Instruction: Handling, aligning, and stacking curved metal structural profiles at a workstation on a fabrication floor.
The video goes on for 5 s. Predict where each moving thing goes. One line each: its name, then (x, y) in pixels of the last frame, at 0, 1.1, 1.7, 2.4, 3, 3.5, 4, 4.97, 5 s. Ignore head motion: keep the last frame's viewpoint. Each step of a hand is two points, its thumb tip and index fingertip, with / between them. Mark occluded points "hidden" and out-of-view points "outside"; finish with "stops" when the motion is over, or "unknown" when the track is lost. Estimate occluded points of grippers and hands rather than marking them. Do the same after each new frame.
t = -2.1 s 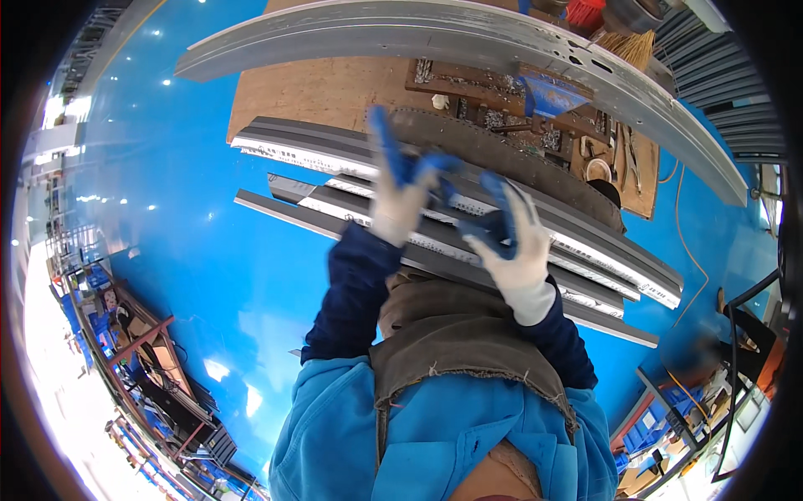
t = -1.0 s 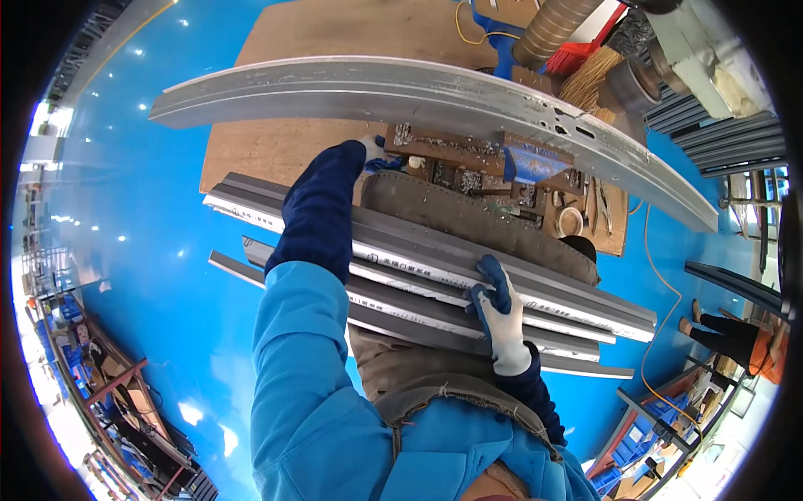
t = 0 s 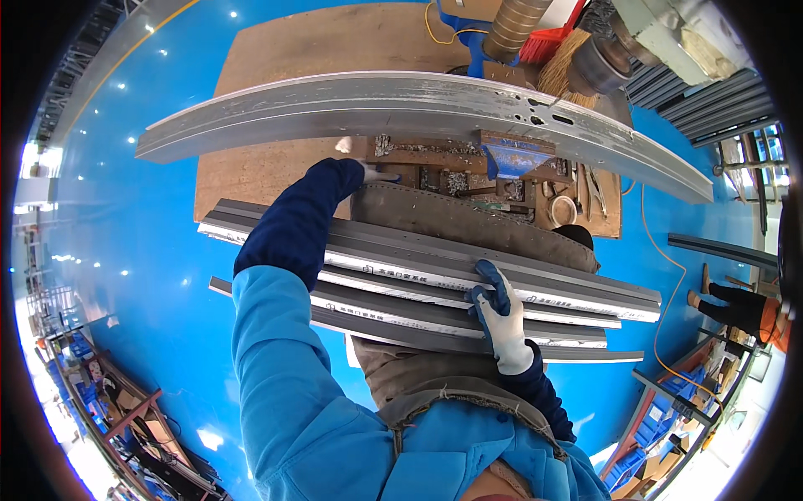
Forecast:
long grey aluminium profile: (414, 338) (414, 338) (414, 338) (414, 338) (414, 338) (414, 338) (473, 331) (478, 346) (477, 348)
left hand: (380, 150)/(386, 158) (371, 146)/(358, 149) (395, 160)/(394, 152) (360, 149)/(363, 135) (321, 119)/(332, 106) (298, 222)/(299, 209) (396, 332)/(406, 316) (410, 343)/(423, 328) (410, 343)/(423, 329)
right hand: (486, 301)/(490, 270) (495, 301)/(498, 272) (498, 304)/(504, 279) (498, 310)/(504, 285) (567, 358)/(583, 344) (598, 372)/(588, 368) (604, 355)/(596, 351) (623, 349)/(617, 349) (622, 351)/(617, 350)

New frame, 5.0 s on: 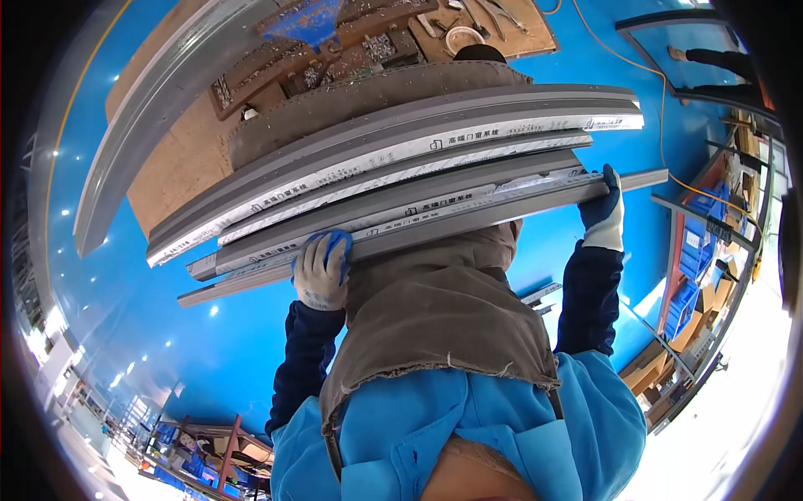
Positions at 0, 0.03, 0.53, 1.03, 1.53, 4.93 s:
long grey aluminium profile: (439, 225) (439, 229) (436, 236) (313, 41) (308, 9) (297, 21)
left hand: (344, 261)/(342, 240) (344, 262)/(344, 241) (344, 278)/(340, 249) (177, 144)/(157, 114) (163, 127)/(148, 93) (218, 70)/(181, 47)
right hand: (609, 168)/(603, 169) (609, 170)/(604, 171) (639, 168)/(637, 159) outside outside unknown

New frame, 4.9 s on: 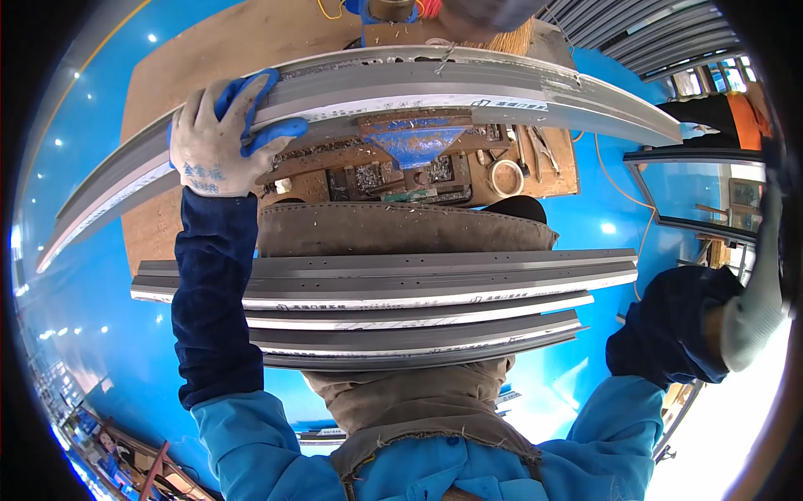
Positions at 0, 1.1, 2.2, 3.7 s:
long grey aluminium profile: (370, 95) (334, 97) (364, 95) (309, 86)
left hand: (294, 135)/(263, 77) (293, 135)/(263, 84) (320, 125)/(284, 69) (221, 150)/(169, 91)

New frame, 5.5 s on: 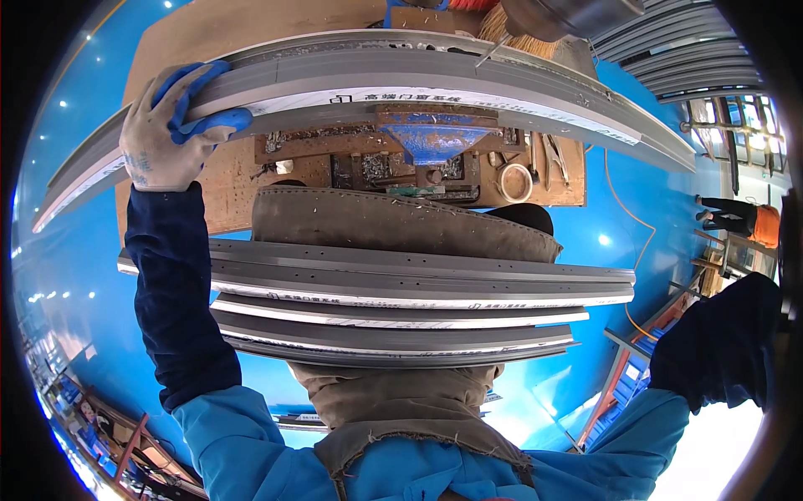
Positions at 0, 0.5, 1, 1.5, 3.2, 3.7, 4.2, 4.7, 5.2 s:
long grey aluminium profile: (370, 85) (368, 84) (365, 84) (360, 88) (368, 85) (384, 84) (369, 89) (412, 210) (446, 235)
left hand: (247, 138)/(207, 70) (242, 146)/(201, 75) (238, 149)/(199, 77) (243, 148)/(201, 83) (269, 131)/(229, 63) (256, 135)/(216, 69) (248, 137)/(216, 78) (264, 243)/(226, 202) (286, 257)/(243, 221)

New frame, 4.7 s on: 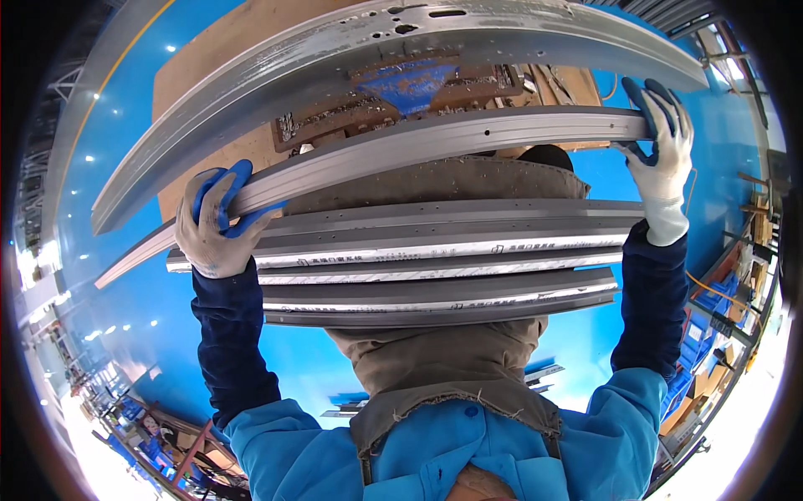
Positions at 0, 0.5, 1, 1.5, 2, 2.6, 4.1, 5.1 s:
long grey aluminium profile: (395, 147) (429, 161) (426, 168) (509, 211) (539, 221) (508, 214) (556, 221) (519, 206)
left hand: (282, 205)/(241, 169) (300, 212)/(253, 179) (301, 228)/(256, 190) (374, 262)/(342, 228) (393, 254)/(359, 228) (398, 254)/(365, 229) (407, 256)/(370, 224) (407, 253)/(370, 220)
right hand: (620, 138)/(635, 89) (653, 161)/(676, 121) (632, 163)/(659, 120) (618, 195)/(654, 166) (659, 199)/(676, 183) (589, 232)/(619, 194) (659, 209)/(668, 176) (645, 212)/(660, 175)

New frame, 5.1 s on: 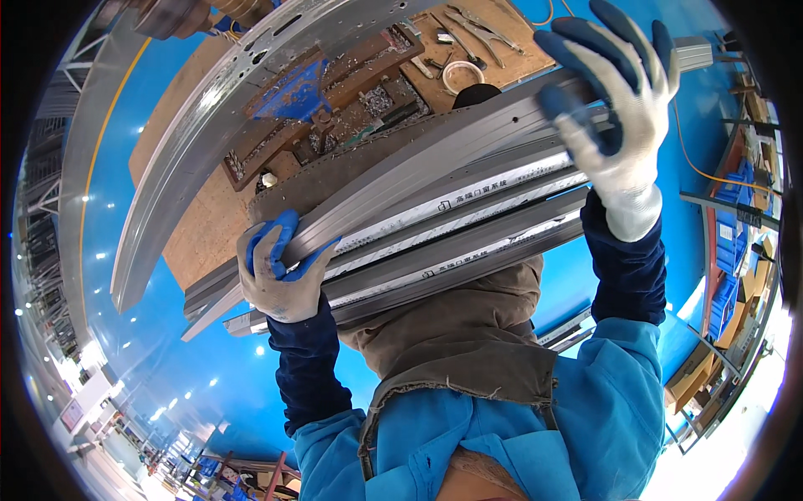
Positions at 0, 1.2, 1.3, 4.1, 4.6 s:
long grey aluminium profile: (433, 155) (305, 112) (297, 109) (257, 93) (254, 91)
left hand: (343, 239)/(288, 222) (242, 206)/(192, 193) (234, 204)/(186, 193) (205, 179)/(166, 159) (201, 177)/(164, 160)
right hand: (534, 94)/(542, 47) (521, 33)/outside (515, 29)/outside unknown

